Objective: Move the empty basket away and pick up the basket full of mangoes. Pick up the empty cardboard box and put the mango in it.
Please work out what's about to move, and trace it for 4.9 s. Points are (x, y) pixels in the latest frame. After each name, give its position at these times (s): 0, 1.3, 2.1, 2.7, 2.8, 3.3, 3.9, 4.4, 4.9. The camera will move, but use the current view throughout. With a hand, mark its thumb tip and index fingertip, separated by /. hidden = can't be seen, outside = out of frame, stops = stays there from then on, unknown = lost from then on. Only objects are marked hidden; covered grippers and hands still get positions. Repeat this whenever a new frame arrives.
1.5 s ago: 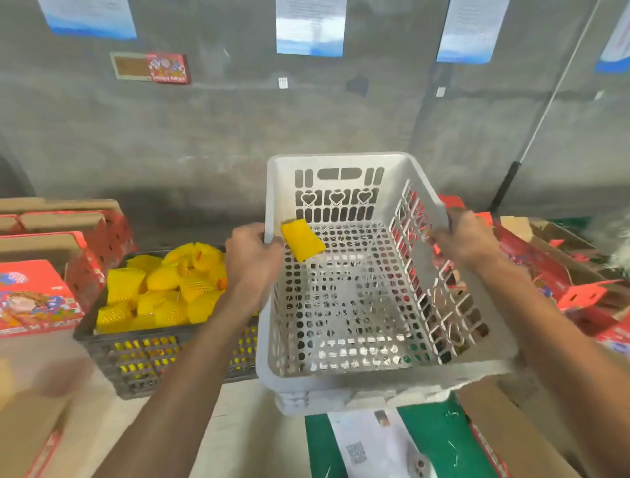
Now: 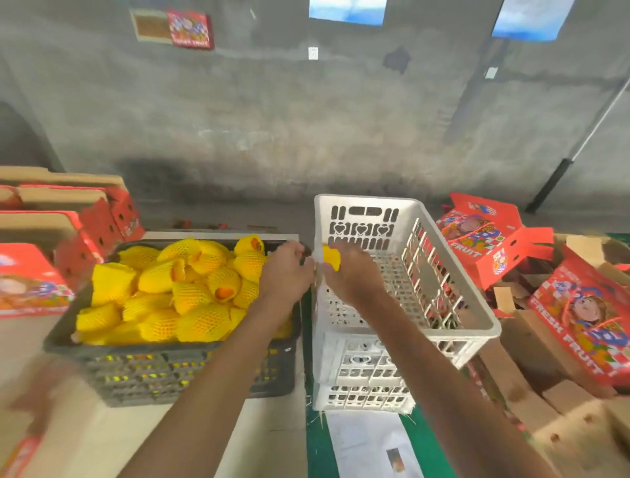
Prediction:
black basket of mangoes: (182, 310) (196, 346) outside (182, 477) stops
mango in yellow foam net: hidden hidden hidden (26, 476) (26, 476) (24, 477) outside outside outside
left hand: (309, 255)/(304, 255) (139, 411)/(130, 392) outside outside outside outside outside outside outside
right hand: (326, 265)/(332, 247) (200, 412)/(206, 399) outside outside outside outside/(59, 450) outside outside outside

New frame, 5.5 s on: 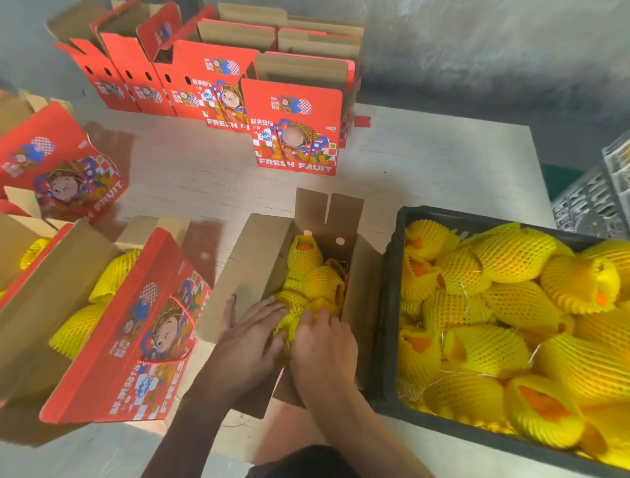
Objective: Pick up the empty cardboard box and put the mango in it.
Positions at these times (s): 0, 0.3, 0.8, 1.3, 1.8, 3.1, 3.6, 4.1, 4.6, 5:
mango in yellow foam net: (428, 240) (428, 240) (428, 240) (420, 240) (419, 240) (319, 255) (340, 252) hidden hidden hidden
mango in yellow foam net: hidden hidden hidden hidden hidden (459, 271) (464, 269) (410, 246) (309, 308) (284, 300)
mango in yellow foam net: (514, 254) (514, 254) (514, 254) (514, 254) (514, 254) (514, 254) (502, 254) (419, 224) (328, 263) (96, 156)
left hand: (282, 338)/(290, 309) (293, 333)/(298, 313) (353, 300)/(355, 294) (372, 301)/(376, 299) (362, 297)/(368, 299) (320, 281)/(293, 253) (487, 299)/(478, 256) (429, 263)/(390, 230) (318, 317)/(296, 283) (249, 278)/(226, 290)
right hand: (302, 333)/(309, 313) (296, 339)/(300, 333) (396, 262)/(406, 225) (402, 298)/(412, 223) (394, 283)/(409, 226) (328, 250)/(329, 221) (493, 266)/(500, 224) (413, 235)/(438, 191) (330, 295)/(328, 251) (320, 335)/(348, 330)

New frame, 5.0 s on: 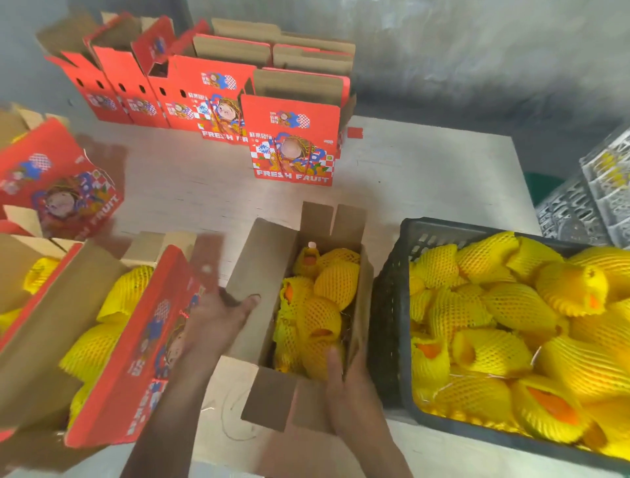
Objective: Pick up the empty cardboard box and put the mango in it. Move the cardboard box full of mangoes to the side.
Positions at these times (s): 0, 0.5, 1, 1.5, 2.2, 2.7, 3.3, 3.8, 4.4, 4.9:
red cardboard fruit box: (310, 315) (300, 307) (287, 205) (173, 182) (104, 204) (115, 196) stops
red cardboard fruit box: (293, 130) (293, 130) (293, 130) (293, 130) (293, 130) (292, 126) (287, 259) (295, 283) (316, 299) (326, 313)
left hand: (261, 293)/(237, 305) (254, 277)/(249, 287) (242, 171)/(233, 174) (113, 147)/(116, 149) (72, 136)/(72, 134) (203, 117)/(202, 123) (317, 206)/(309, 221) (354, 267)/(339, 289) (365, 306)/(359, 314) (377, 279)/(383, 298)
right hand: (333, 346)/(358, 339) (337, 336)/(356, 338) (305, 235)/(327, 233) (177, 175)/(183, 170) (111, 158)/(108, 157) (293, 124)/(289, 97) (330, 229)/(316, 231) (359, 290)/(362, 271) (349, 331)/(368, 306) (384, 317)/(383, 296)

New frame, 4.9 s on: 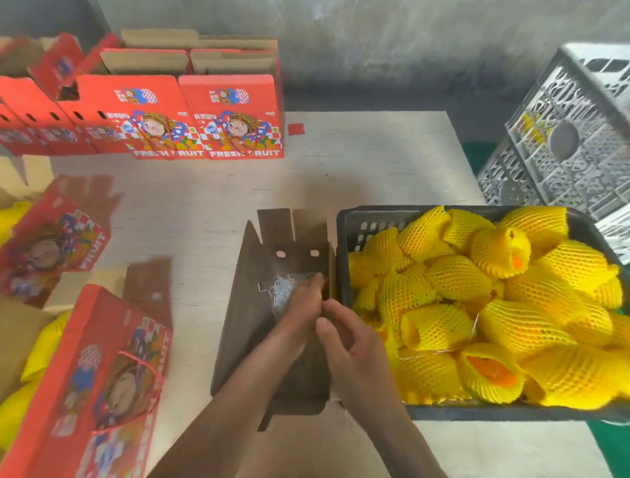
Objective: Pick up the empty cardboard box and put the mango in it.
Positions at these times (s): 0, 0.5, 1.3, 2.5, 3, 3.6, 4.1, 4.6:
red cardboard fruit box: (278, 320) (265, 325) (279, 331) stops
mango in yellow foam net: (404, 298) (404, 298) (332, 288) (269, 286) (264, 288) (285, 306) hidden hidden
mango in yellow foam net: (436, 327) (445, 330) (370, 257) (285, 287) (293, 304) (303, 301) (313, 298) (313, 298)
mango in yellow foam net: hidden hidden hidden hidden hidden (377, 296) (302, 280) (287, 303)
left hand: (322, 276)/(333, 293) (324, 284)/(335, 291) (374, 317)/(349, 266) (262, 313)/(275, 282) (278, 303)/(282, 295) (325, 280)/(336, 286) (306, 261)/(305, 266) (304, 340)/(277, 291)
right hand: (320, 318)/(319, 295) (409, 346)/(402, 291) (352, 259)/(360, 232) (288, 289)/(286, 287) (280, 294)/(278, 288) (374, 312)/(392, 280) (359, 237)/(365, 225) (363, 249)/(387, 224)

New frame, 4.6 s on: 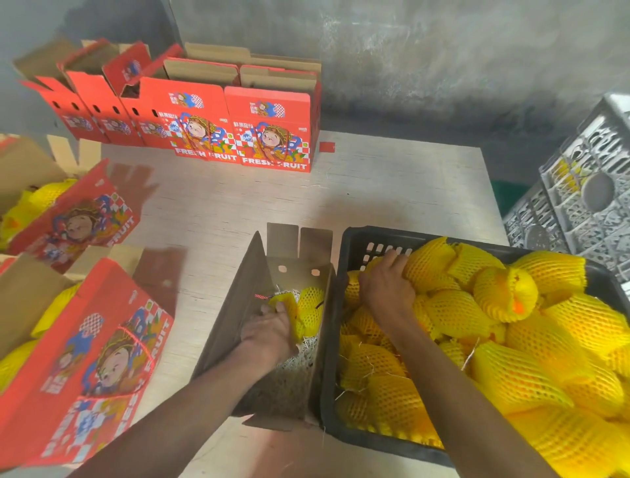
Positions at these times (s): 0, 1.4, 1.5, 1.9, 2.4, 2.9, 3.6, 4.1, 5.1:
mango in yellow foam net: (379, 271) (288, 338) (289, 337) (298, 342) (298, 342) hidden hidden hidden hidden
pair of mangoes in yellow foam nets: hidden (367, 301) (367, 301) (367, 301) (367, 298) (356, 261) (293, 346) (278, 363) (274, 379)
mango in yellow foam net: hidden hidden hidden hidden hidden hidden (371, 366) (371, 366) (356, 355)
left hand: (293, 349)/(276, 296) (279, 349)/(274, 327) (276, 355)/(272, 327) (264, 347)/(269, 315) (294, 334)/(284, 327) (308, 259)/(338, 280) (317, 354)/(300, 324) (307, 375)/(283, 340) (275, 391)/(288, 367)
right hand: (366, 269)/(394, 249) (277, 346)/(272, 324) (281, 345)/(275, 329) (290, 286)/(295, 281) (340, 312)/(348, 269) (346, 247)/(368, 211) (357, 266)/(354, 260) (349, 281)/(346, 278) (358, 368)/(364, 328)

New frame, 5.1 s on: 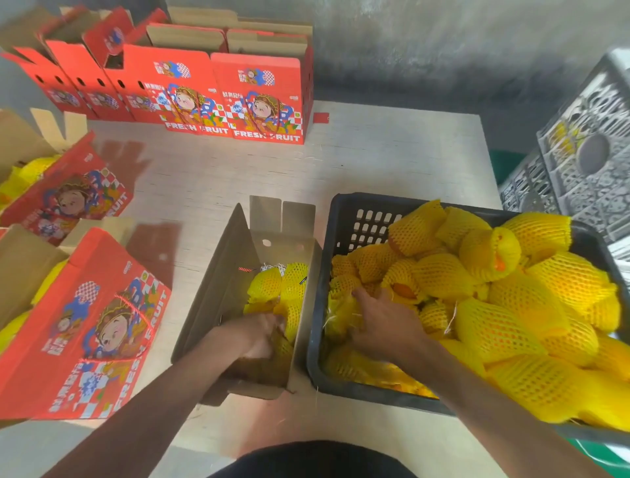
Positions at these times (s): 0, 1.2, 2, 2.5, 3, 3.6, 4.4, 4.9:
pair of mangoes in yellow foam nets: (268, 340) (254, 331) (254, 331) (254, 331) (254, 331) hidden hidden hidden
mango in yellow foam net: (345, 315) (293, 245) (283, 261) (286, 265) (286, 265) (286, 265) hidden hidden
mango in yellow foam net: hidden (386, 310) (380, 306) (355, 253) (257, 249) (251, 290) (245, 286) hidden
mango in yellow foam net: hidden (344, 314) (344, 314) (344, 314) (344, 314) (344, 314) (261, 255) (253, 274)
left hand: (269, 351)/(281, 330) (317, 252)/(287, 236) (308, 256)/(281, 261) (282, 224)/(286, 228) (281, 241)/(264, 233) (249, 313)/(237, 273) (266, 326)/(241, 294) (257, 307)/(232, 283)
right hand: (347, 328)/(353, 291) (363, 297)/(363, 266) (391, 329)/(361, 290) (328, 265)/(350, 225) (338, 259)/(340, 238) (335, 328)/(334, 284) (242, 278)/(269, 227) (250, 301)/(270, 273)

